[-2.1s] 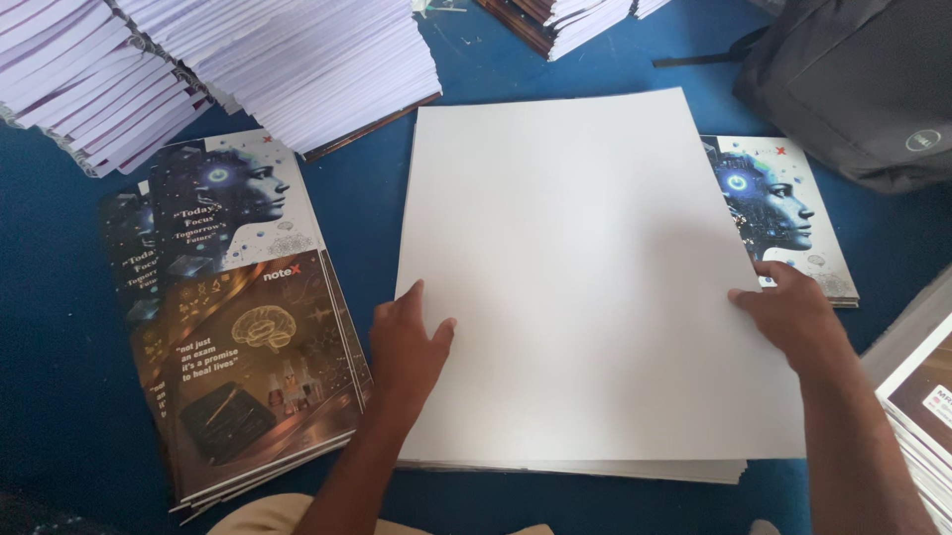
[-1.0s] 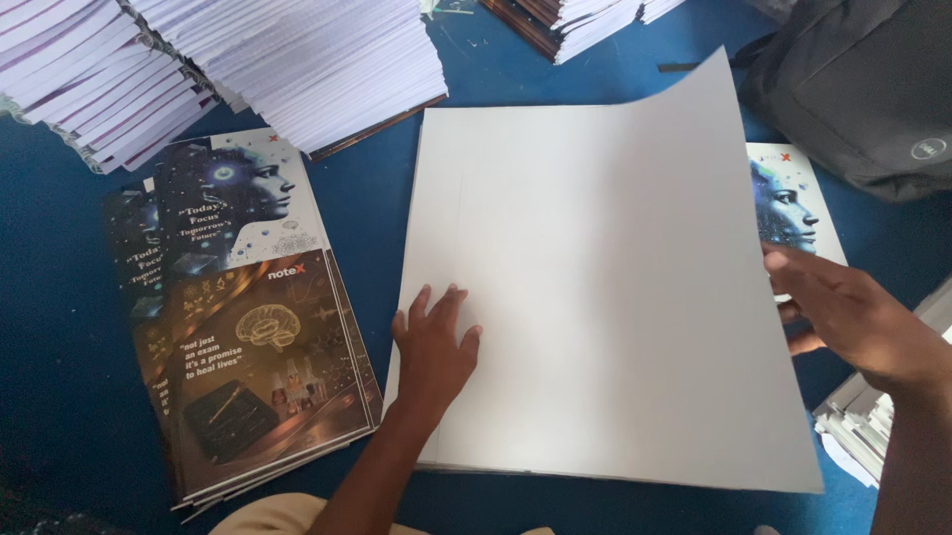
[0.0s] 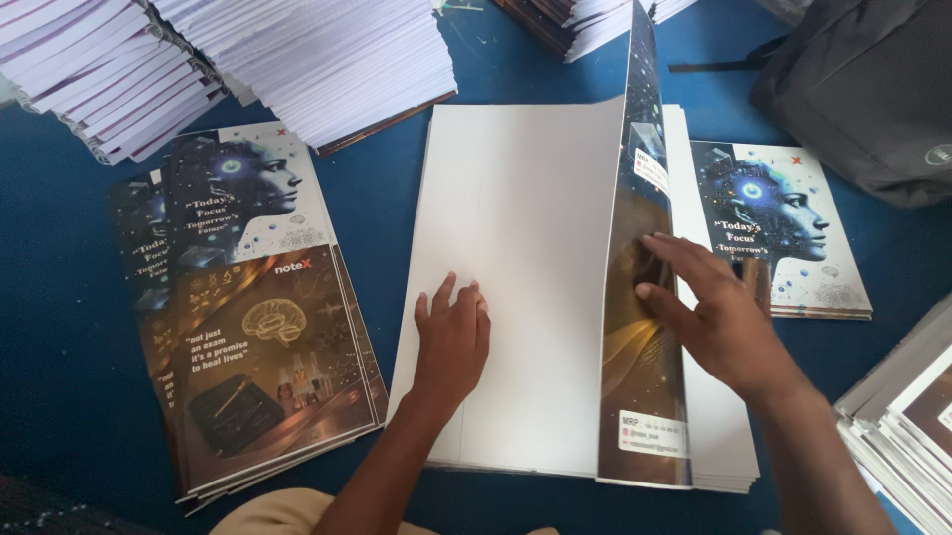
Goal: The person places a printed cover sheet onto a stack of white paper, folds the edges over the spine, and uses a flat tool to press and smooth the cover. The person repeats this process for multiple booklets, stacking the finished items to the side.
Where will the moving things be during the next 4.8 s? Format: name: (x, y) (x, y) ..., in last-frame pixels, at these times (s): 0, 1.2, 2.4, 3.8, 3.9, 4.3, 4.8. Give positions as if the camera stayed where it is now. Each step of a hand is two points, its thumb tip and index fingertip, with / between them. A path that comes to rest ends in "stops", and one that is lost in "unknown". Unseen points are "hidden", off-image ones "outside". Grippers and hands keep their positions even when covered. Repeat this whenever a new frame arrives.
printed cover sheet with white underside: (595, 290) (581, 269) (567, 265) (553, 272) stops
left hand: (483, 306)/(480, 294) (522, 312)/(518, 308) (509, 303)/(492, 288) (488, 312)/(467, 270) stops
right hand: (640, 294)/(642, 238) (564, 316)/(567, 274) (577, 286)/(612, 225) (551, 290)/(580, 233) stops

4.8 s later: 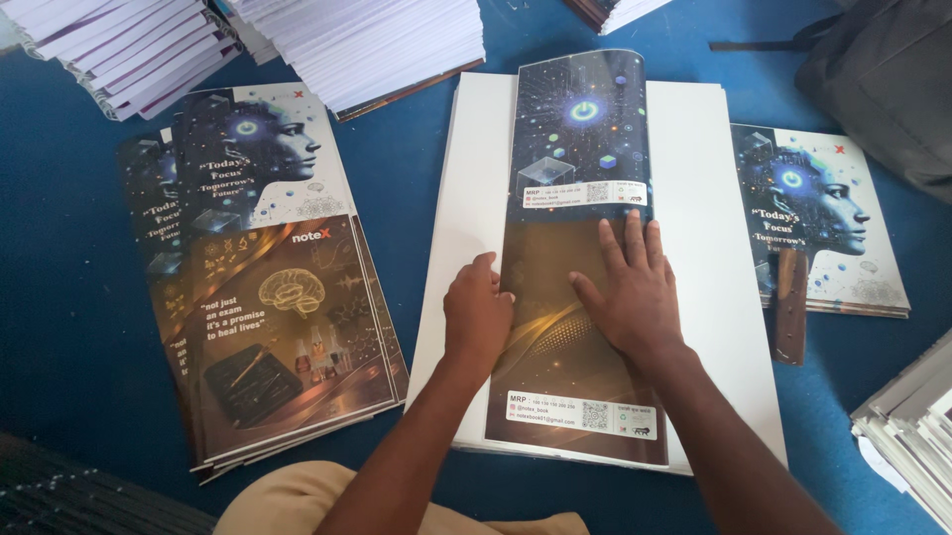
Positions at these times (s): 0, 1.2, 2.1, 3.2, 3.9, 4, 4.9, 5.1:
flat brown wooden creasing tool: (791, 306) (791, 306) (791, 306) (791, 306) (791, 306) (791, 306) (794, 271) (782, 247)
left hand: (508, 296)/(493, 255) (561, 264)/(545, 231) (564, 255)/(543, 234) (593, 272)/(553, 214) stops
right hand: (574, 277)/(608, 221) (571, 282)/(598, 230) (570, 278)/(613, 227) (612, 282)/(617, 242) (693, 270)/(701, 256) (712, 268)/(719, 257) (764, 275)/(783, 265) (744, 258)/(753, 236)

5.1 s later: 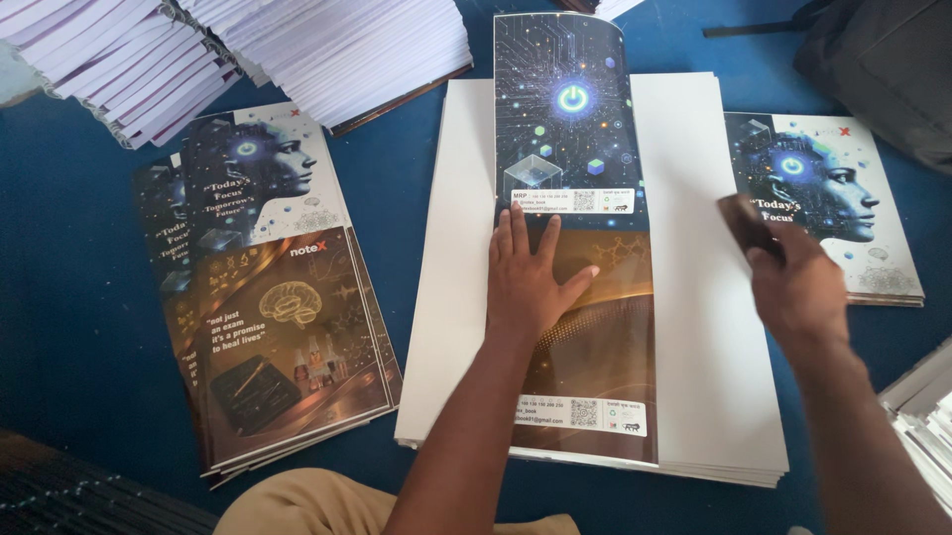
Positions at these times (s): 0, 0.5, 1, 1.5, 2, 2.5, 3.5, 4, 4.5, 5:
flat brown wooden creasing tool: (760, 245) (657, 264) (657, 267) (654, 242) (653, 218) (647, 194) (628, 160) (636, 146) (640, 134) (639, 120)
right hand: (756, 252)/(767, 228) (653, 275)/(652, 243) (650, 275)/(648, 243) (647, 253)/(646, 222) (646, 230)/(643, 199) (642, 209)/(641, 182) (629, 181)/(633, 157) (630, 171)/(635, 145) (632, 161)/(639, 137) (630, 148)/(638, 125)

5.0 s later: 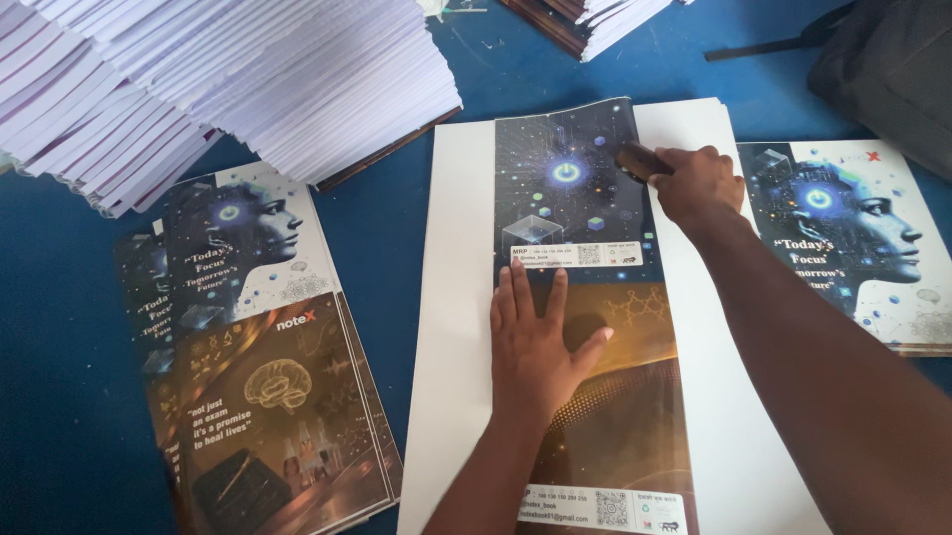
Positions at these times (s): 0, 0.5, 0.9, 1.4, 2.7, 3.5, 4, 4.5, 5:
flat brown wooden creasing tool: (665, 174) (661, 165) (659, 147) (657, 137) (653, 147) (654, 181) (658, 202) (661, 222) (666, 249)
left hand: (607, 332)/(556, 268) (608, 333)/(556, 270) (607, 333)/(554, 270) (607, 333)/(554, 270) (563, 317)/(552, 297) (566, 312)/(555, 297) (567, 309)/(557, 297) stops
right hand: (652, 180)/(658, 153) (650, 170)/(653, 149) (648, 154)/(653, 133) (647, 140)/(655, 118) (646, 152)/(645, 133) (649, 187)/(645, 159) (653, 207)/(647, 178) (658, 228)/(652, 196) (665, 255)/(657, 219)

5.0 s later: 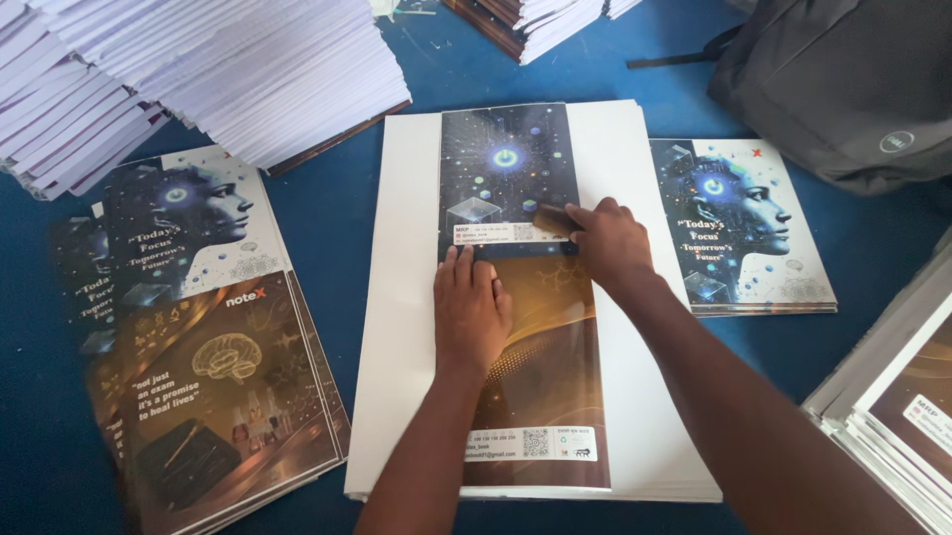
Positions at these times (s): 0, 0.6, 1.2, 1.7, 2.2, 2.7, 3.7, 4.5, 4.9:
flat brown wooden creasing tool: (577, 230) (581, 253) (582, 281) (587, 299) (591, 324) (594, 346) (596, 385) (601, 415) (606, 437)
right hand: (576, 235)/(570, 205) (579, 259)/(573, 229) (583, 289)/(578, 256) (587, 306)/(578, 274) (598, 326)/(578, 299) (599, 348)/(577, 323) (597, 386)/(572, 363) (602, 411)/(577, 402) (615, 426)/(583, 424)

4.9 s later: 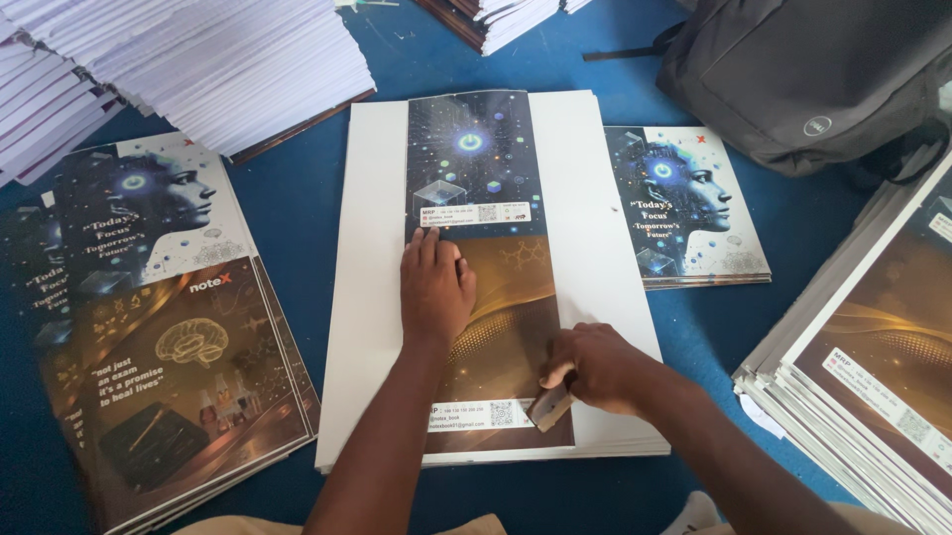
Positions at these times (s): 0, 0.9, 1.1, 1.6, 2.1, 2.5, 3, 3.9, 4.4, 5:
flat brown wooden creasing tool: (562, 397) (573, 415) (575, 415) (591, 337) (668, 286) (674, 284) (683, 279) stops
left hand: (461, 263)/(452, 257) (461, 262)/(452, 256) (459, 262)/(451, 256) (460, 261)/(450, 256) (460, 261)/(450, 256) (459, 262)/(450, 256) (459, 261)/(450, 256) (458, 261)/(449, 254) (458, 260)/(444, 231) (478, 263)/(455, 231)
right hand: (571, 389)/(542, 389) (579, 406)/(559, 409) (585, 408)/(561, 407) (591, 346)/(587, 335) (668, 276)/(669, 250) (681, 280)/(689, 256) (676, 272)/(692, 253) (566, 285)/(577, 257) (549, 292)/(561, 263) (547, 290)/(541, 260)

